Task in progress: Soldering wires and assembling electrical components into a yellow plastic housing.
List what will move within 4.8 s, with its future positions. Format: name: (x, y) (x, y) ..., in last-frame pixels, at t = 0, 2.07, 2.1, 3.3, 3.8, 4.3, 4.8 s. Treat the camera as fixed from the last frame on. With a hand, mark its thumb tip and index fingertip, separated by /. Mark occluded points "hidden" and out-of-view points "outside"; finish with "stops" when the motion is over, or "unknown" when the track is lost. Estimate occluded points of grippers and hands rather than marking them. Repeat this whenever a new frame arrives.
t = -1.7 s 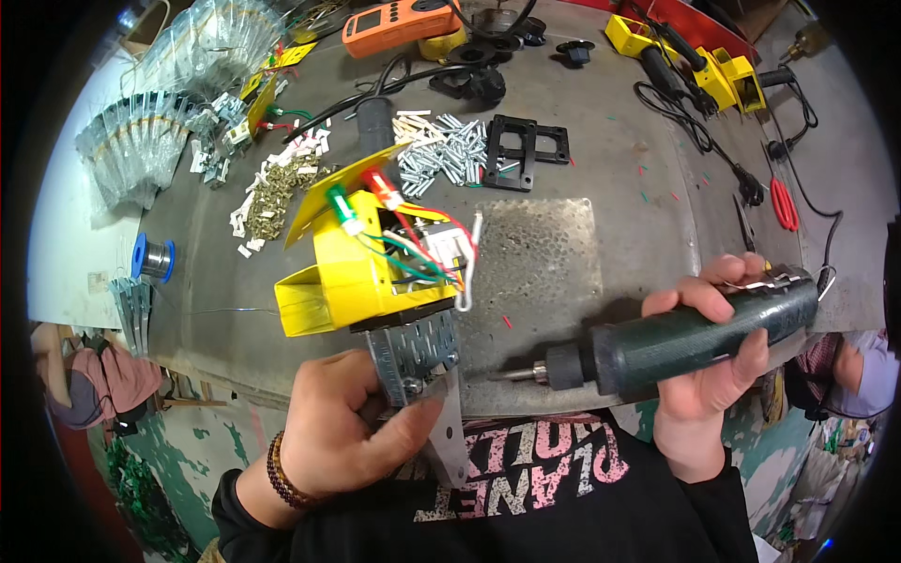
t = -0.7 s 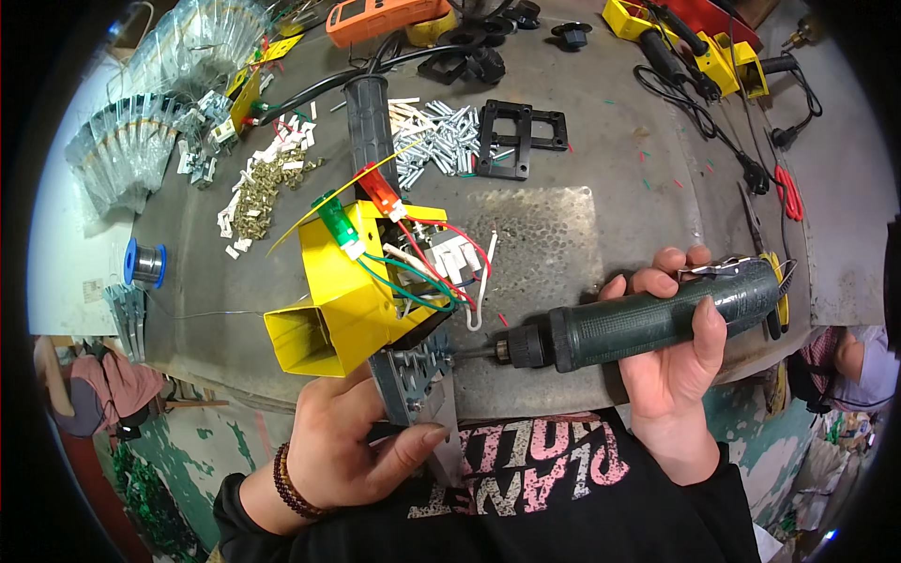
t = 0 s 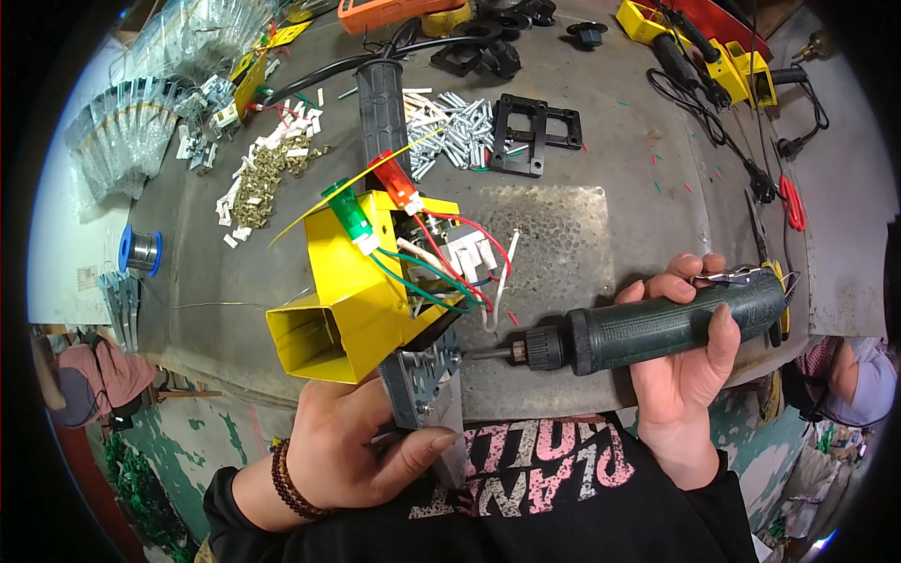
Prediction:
yellow housing with black handle and indicator lights: (366, 289) (394, 271) (397, 271) (365, 239) (337, 235) stops
tapered silver metal heating plate: (449, 434) (442, 431) (442, 431) (415, 428) (401, 402) (394, 400) (392, 398)
dark green electric screwdriver: (655, 328) (643, 334) (644, 334) (861, 280) (792, 229) stops
left hand: (449, 447)/(433, 391) (398, 362)/(425, 330) (397, 362)/(425, 331) (411, 409)/(420, 366) (385, 393)/(415, 340) (389, 378)/(414, 341) (389, 378)/(412, 348)
right hand: (727, 320)/(721, 258) (715, 342)/(710, 271) (714, 341)/(709, 268) (836, 285)/(853, 219) (635, 259)/(638, 191) (435, 333)/(429, 309) (439, 326)/(424, 306)

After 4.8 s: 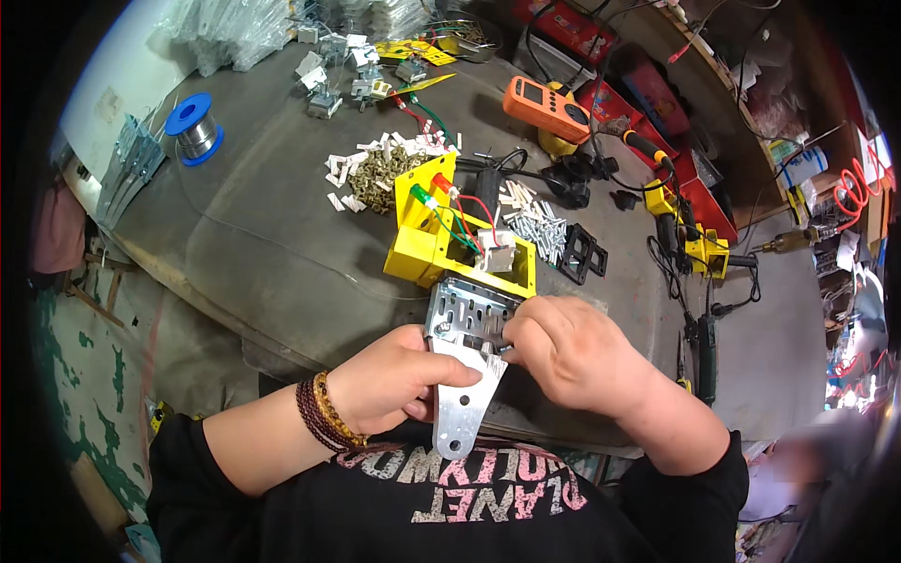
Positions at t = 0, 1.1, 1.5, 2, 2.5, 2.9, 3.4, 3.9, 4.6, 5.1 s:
yellow housing with black handle and indicator lights: (467, 256) (457, 250) (461, 249) (450, 250) (423, 246) (417, 236) (417, 252) (413, 235) (429, 252) (445, 250)
tapered silver metal heating plate: (465, 397) (469, 411) (466, 415) (421, 391) (384, 379) (382, 381) (382, 381) (382, 381) (347, 346) (321, 343)
left hand: (471, 380)/(486, 364) (478, 380)/(489, 372) (482, 379)/(496, 367) (429, 384)/(441, 333) (384, 374)/(381, 316) (413, 259)/(413, 242) (391, 263)/(386, 263) (417, 314)/(411, 276) (343, 382)/(329, 326) (322, 380)/(305, 320)
right hand: (521, 353)/(518, 337) (461, 341)/(451, 320) (471, 345)/(447, 331) (625, 302)/(608, 292) (455, 242)/(455, 238) (450, 273)/(449, 249) (454, 248)/(457, 225) (431, 270)/(438, 249) (472, 331)/(483, 298) (478, 325)/(490, 285)

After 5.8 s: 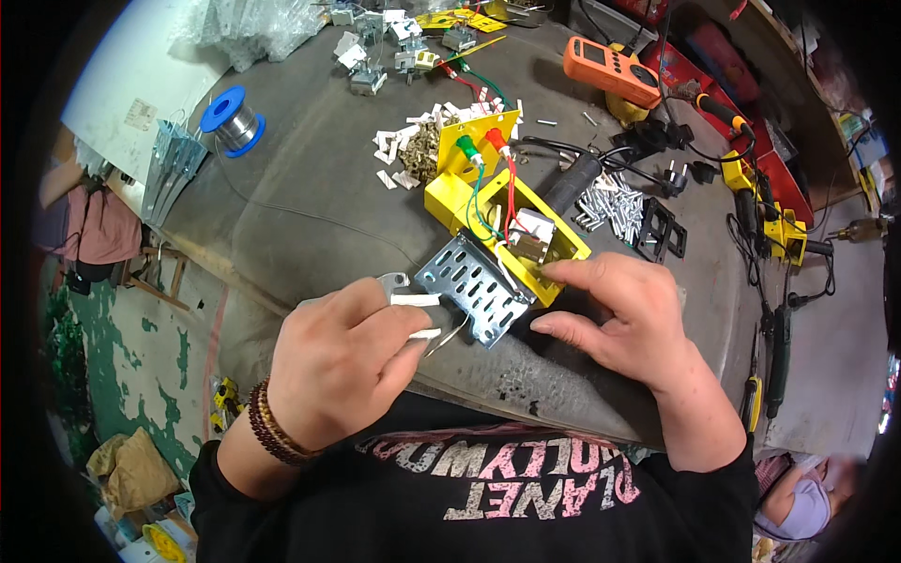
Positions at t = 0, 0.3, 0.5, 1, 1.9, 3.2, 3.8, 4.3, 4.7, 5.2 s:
tapered silver metal heating plate: (390, 290) (372, 301) (360, 308) stops
bundle of short white and red wires: hidden hidden hidden hidden hidden hidden (753, 204) (656, 389) (664, 395) (677, 352)
left hand: (404, 347)/(418, 323) (436, 319)/(438, 303) (472, 362)/(453, 338) (478, 348)/(463, 327) (549, 288)/(550, 279) (271, 205)/(279, 201) (535, 294)/(552, 218) (619, 369)/(637, 336) (599, 382)/(611, 377) (560, 295)/(545, 291)
right hand: (542, 324)/(554, 272) (510, 277)/(508, 252) (518, 293)/(519, 282) (561, 259)/(564, 246) (596, 297)/(603, 282) (792, 48)/(802, 57) (770, 253)/(778, 244) (671, 403)/(676, 385) (639, 398)/(659, 360) (661, 361)/(674, 361)

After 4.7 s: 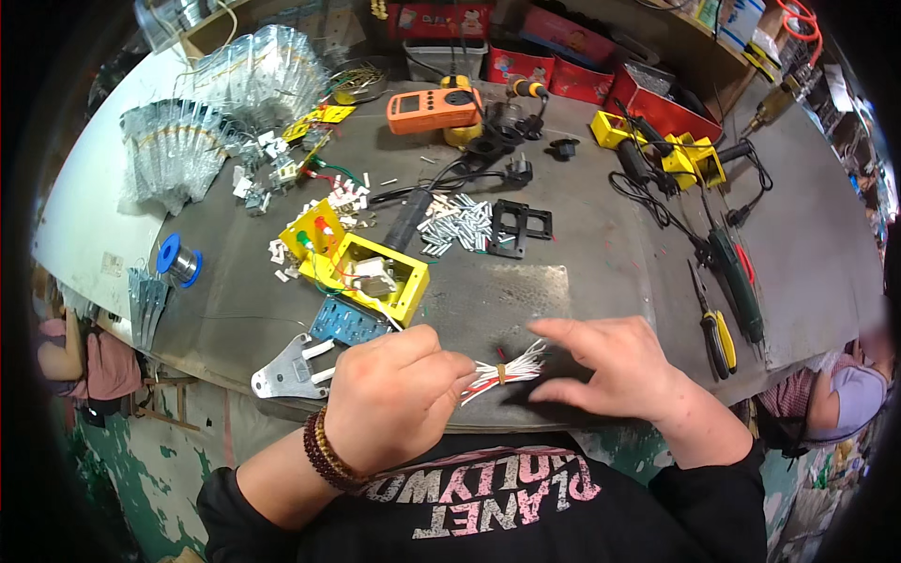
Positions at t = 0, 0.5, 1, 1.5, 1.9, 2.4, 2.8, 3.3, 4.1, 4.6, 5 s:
bundle of short white and red wires: (501, 373) (563, 328) (575, 287) (573, 277) (573, 277) (573, 277) (574, 285) outside hidden hidden hidden
short white wire: hidden (425, 316) (456, 280) (454, 277) (443, 282) (282, 313) (221, 326) (239, 331) (241, 332) (241, 337) (213, 353)
left hand: (461, 380)/(466, 372) (374, 319)/(369, 320) (426, 312)/(445, 340) (425, 311)/(447, 332) (418, 317)/(444, 342) (277, 328)/(305, 347) (207, 352)/(216, 331) (231, 357)/(233, 336) (231, 358)/(237, 345) (232, 359)/(237, 349) (216, 371)/(222, 366)
right hand: (536, 384)/(536, 342) (568, 341)/(588, 336) (548, 315)/(547, 280) (473, 364)/(467, 343) (465, 375)/(466, 358) (611, 265)/(595, 280) (593, 305)/(587, 280) outside outside outside outside

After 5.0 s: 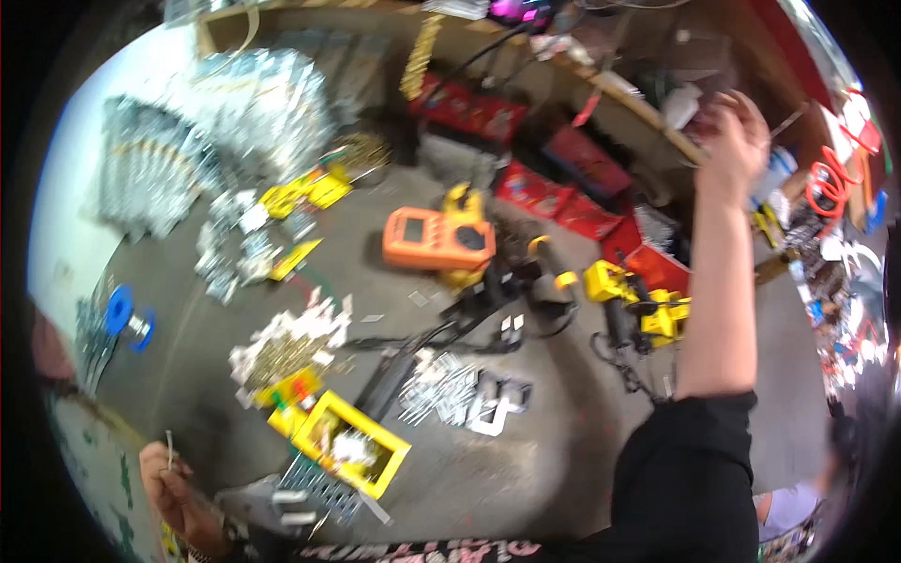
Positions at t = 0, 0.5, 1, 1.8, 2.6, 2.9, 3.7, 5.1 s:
short white wire: (170, 449) outside outside hidden (390, 502) (391, 499) (398, 512) (393, 510)
left hand: (175, 470)/(180, 463) outside outside (356, 489)/(371, 484) (374, 495)/(378, 490) (373, 499)/(378, 493) (373, 509)/(378, 508) (387, 511)/(379, 505)
right hand: (722, 105)/(728, 89) outside/(413, 558) outside outside (419, 511)/(414, 498) (409, 503)/(406, 494) (418, 510)/(425, 505) (414, 511)/(405, 502)

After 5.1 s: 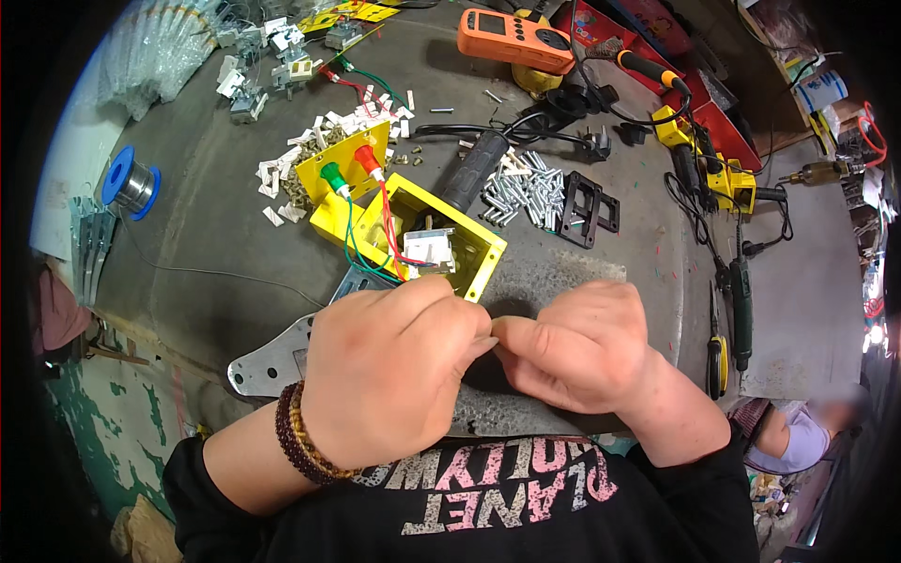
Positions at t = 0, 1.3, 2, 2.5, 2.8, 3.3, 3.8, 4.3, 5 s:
short white wire: (493, 335) (539, 339) stops
black and yellow soldering iron: (628, 61) (628, 61) (659, 59) (647, 193) (610, 195) (607, 196) (613, 197) stops
thin strand of solder wire: (225, 273) hidden (146, 291) (211, 298) (222, 284) (233, 272) (238, 268) (239, 269) (229, 272)
left hand: (478, 342)/(469, 331) (349, 322)/(337, 278) (279, 386)/(276, 372) (419, 374)/(419, 362) (424, 342)/(419, 329) (437, 345)/(433, 332) (446, 346)/(447, 327) (447, 349)/(449, 325) (428, 362)/(465, 330)
right hand: (505, 346)/(503, 326) (692, 180)/(694, 168) (674, 62)/(673, 45) (707, 117)/(668, 105) (672, 111)/(637, 104) (676, 114)/(637, 98) (689, 121)/(640, 99) (695, 119)/(646, 96) (698, 119)/(646, 96)

